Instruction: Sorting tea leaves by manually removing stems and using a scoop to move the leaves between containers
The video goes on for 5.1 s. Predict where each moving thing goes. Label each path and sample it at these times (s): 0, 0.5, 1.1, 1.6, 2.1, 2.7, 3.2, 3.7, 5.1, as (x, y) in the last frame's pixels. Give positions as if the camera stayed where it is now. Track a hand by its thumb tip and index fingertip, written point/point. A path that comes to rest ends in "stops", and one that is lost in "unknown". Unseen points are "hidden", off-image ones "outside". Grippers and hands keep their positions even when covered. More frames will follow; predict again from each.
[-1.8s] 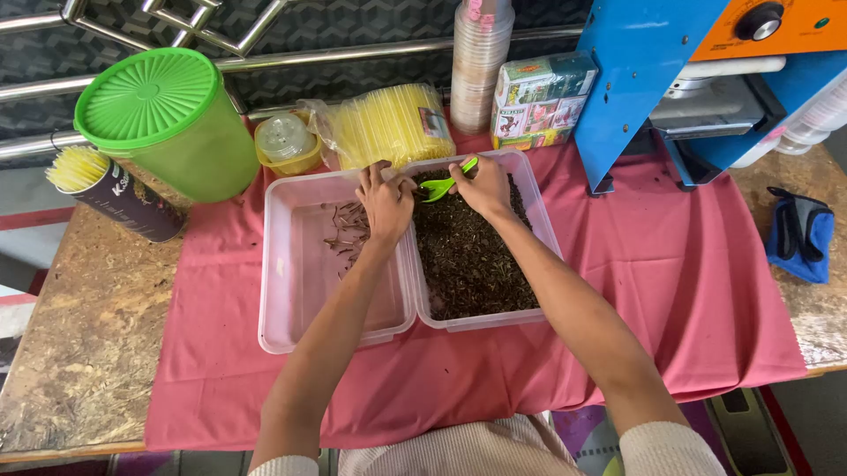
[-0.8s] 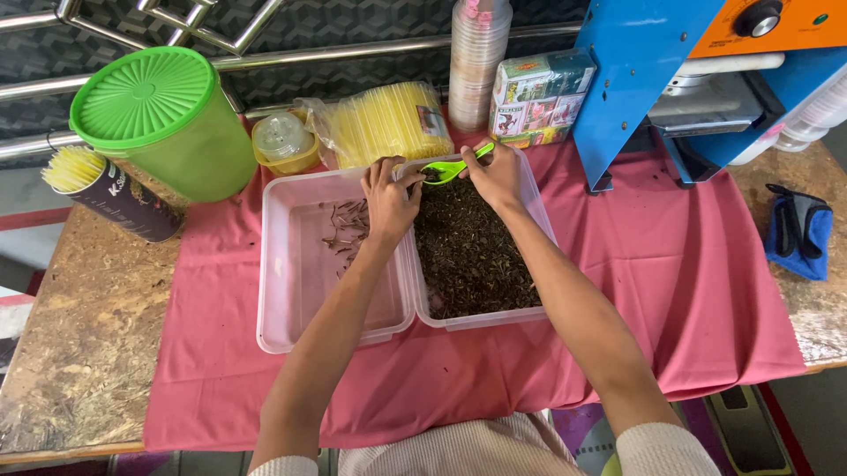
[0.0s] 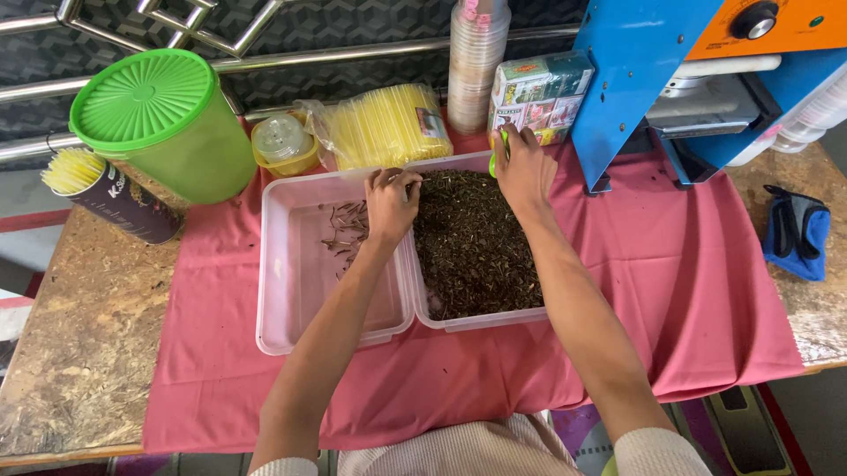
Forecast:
green plastic scoop: (496, 156) (488, 169) (471, 173) (465, 175) (463, 178) (460, 179) (459, 179) (459, 178) (446, 181)
right hand: (494, 134)/(505, 130) (490, 146)/(500, 161) (471, 167)/(469, 179) (464, 167)/(461, 178) (460, 171)/(457, 183) (458, 175)/(452, 184) (456, 174)/(450, 181) (456, 173)/(450, 180) (443, 178)/(438, 175)

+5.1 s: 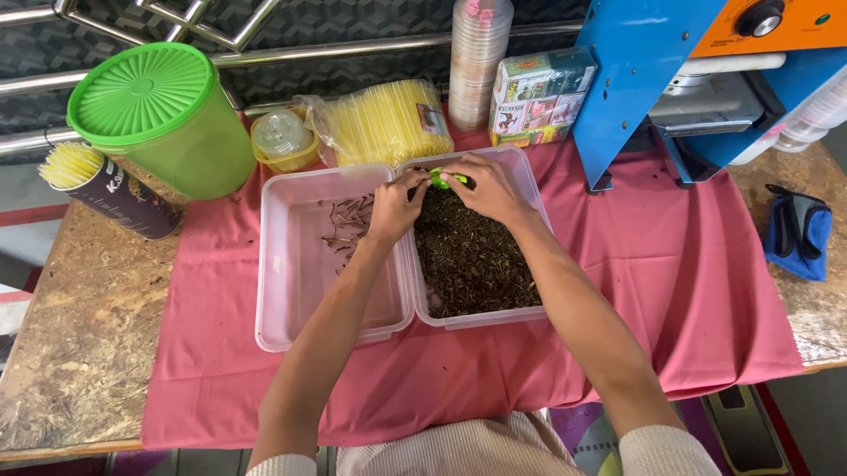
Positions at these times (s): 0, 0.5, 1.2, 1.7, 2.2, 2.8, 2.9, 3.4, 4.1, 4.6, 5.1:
green plastic scoop: (447, 178) (449, 174) (445, 174) (442, 173) (438, 167) (445, 173) (448, 172) (456, 177) (463, 166) stops
left hand: (432, 182)/(434, 177) (425, 179)/(424, 175) (424, 180)/(428, 167) (422, 176)/(427, 170) (428, 183)/(429, 171) (426, 176)/(429, 170) (425, 175)/(428, 171) (419, 171)/(420, 163) stops
right hand: (444, 175)/(439, 172) (454, 164)/(448, 162) (453, 163)/(443, 163) (452, 167)/(443, 162) (446, 167)/(440, 161) (450, 167)/(445, 163) (454, 163)/(450, 159) (466, 160)/(465, 159) (476, 147)/(474, 146) (480, 145)/(477, 146) (487, 145)/(486, 144)

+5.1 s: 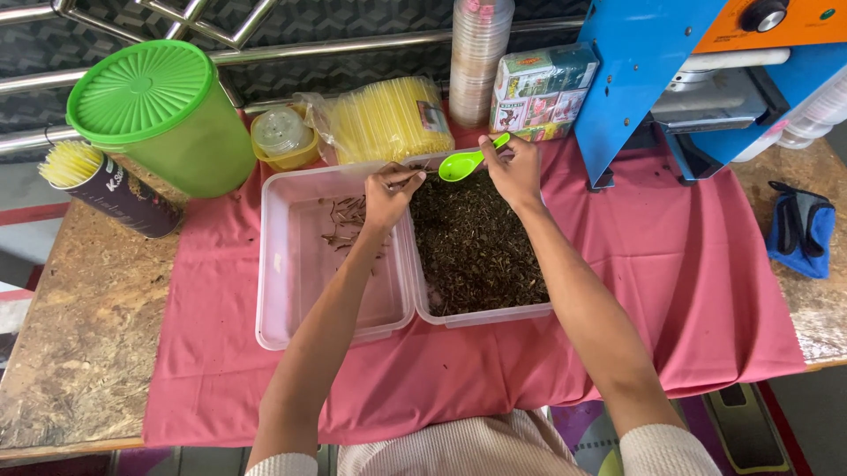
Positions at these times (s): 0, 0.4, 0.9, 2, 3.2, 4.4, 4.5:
left hand: (422, 173)/(422, 165) (421, 173)/(421, 163) (361, 189)/(362, 186) (417, 180)/(415, 178) (423, 172)/(435, 168) (440, 176)/(448, 167) (441, 177)/(447, 168)
right hand: (488, 142)/(487, 141) (481, 143)/(484, 139) (482, 143)/(485, 140) (491, 135)/(488, 135) (477, 153)/(479, 163) (492, 136)/(485, 147) (493, 135)/(486, 148)

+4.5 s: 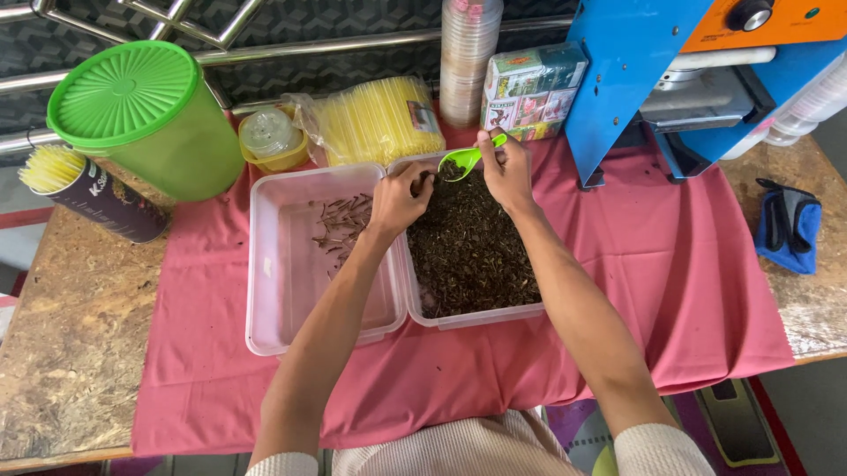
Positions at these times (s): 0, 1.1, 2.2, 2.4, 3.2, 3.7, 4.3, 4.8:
green plastic scoop: (468, 159) (464, 166) (467, 163) (468, 162) (498, 148) (473, 159) (469, 175) (477, 195)
left hand: (432, 178)/(438, 169) (440, 185)/(444, 183) (442, 192)/(441, 185) stops
right hand: (484, 135)/(477, 148) (471, 144)/(470, 163) (481, 140)/(474, 153) (482, 137)/(475, 152) (492, 147)/(500, 149) (464, 157)/(474, 172) (464, 141)/(474, 158) (455, 153)/(463, 172)

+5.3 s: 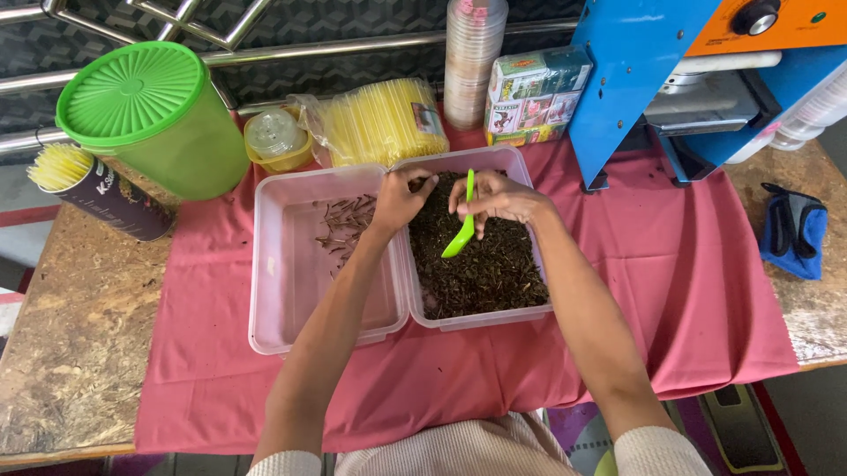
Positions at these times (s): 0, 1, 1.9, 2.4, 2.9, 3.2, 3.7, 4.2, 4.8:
green plastic scoop: (466, 222) (487, 168) (491, 167) (486, 201) (472, 193) (472, 184) (471, 179) stops
left hand: (435, 176)/(437, 176) (427, 192)/(442, 182) (415, 175)/(431, 168) (421, 179)/(436, 177) (424, 181)/(438, 180) (437, 195)/(447, 183) (443, 196)/(448, 186) (440, 194)/(446, 188) (433, 182)/(438, 177)
right hand: (458, 210)/(448, 205) (489, 146)/(490, 136) (505, 148)/(502, 127) (476, 174)/(484, 186) (472, 176)/(469, 178) (480, 165)/(475, 170) (477, 165)/(472, 166) (478, 163)/(471, 164) (478, 159)/(473, 157)

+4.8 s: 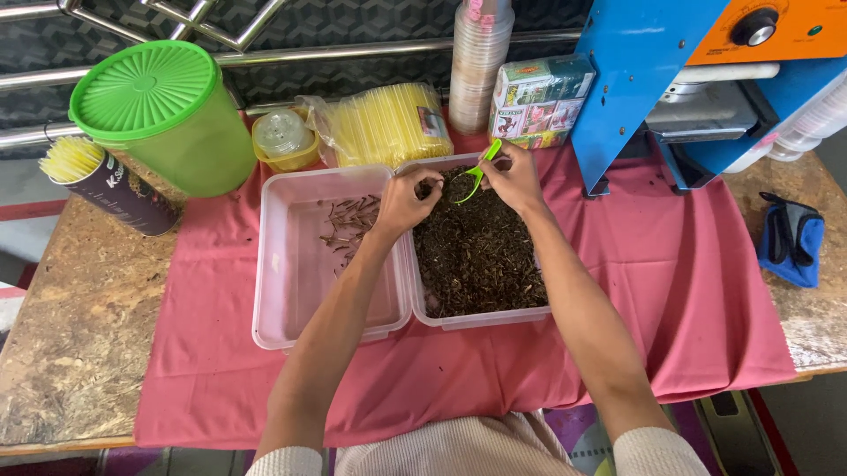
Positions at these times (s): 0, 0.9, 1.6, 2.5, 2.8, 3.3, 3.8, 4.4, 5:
green plastic scoop: (475, 176) (495, 161) (500, 178) (474, 162) (487, 153) (491, 165) (478, 203) (467, 199) (471, 189)
left hand: (439, 184)/(443, 179) (434, 182)/(444, 175) (439, 179)/(445, 176) (432, 175)/(441, 169) (432, 176)/(440, 171) (435, 179)/(440, 172) (437, 199)/(444, 208) (435, 196)/(441, 206) (440, 183)/(445, 175)
right hand: (483, 162)/(479, 160) (491, 146)/(491, 131) (491, 171)/(491, 161) (481, 150)/(472, 135) (493, 158)/(483, 148) (485, 151)/(482, 137) (470, 178)/(471, 174) (465, 175)/(477, 155) (472, 170)/(485, 150)

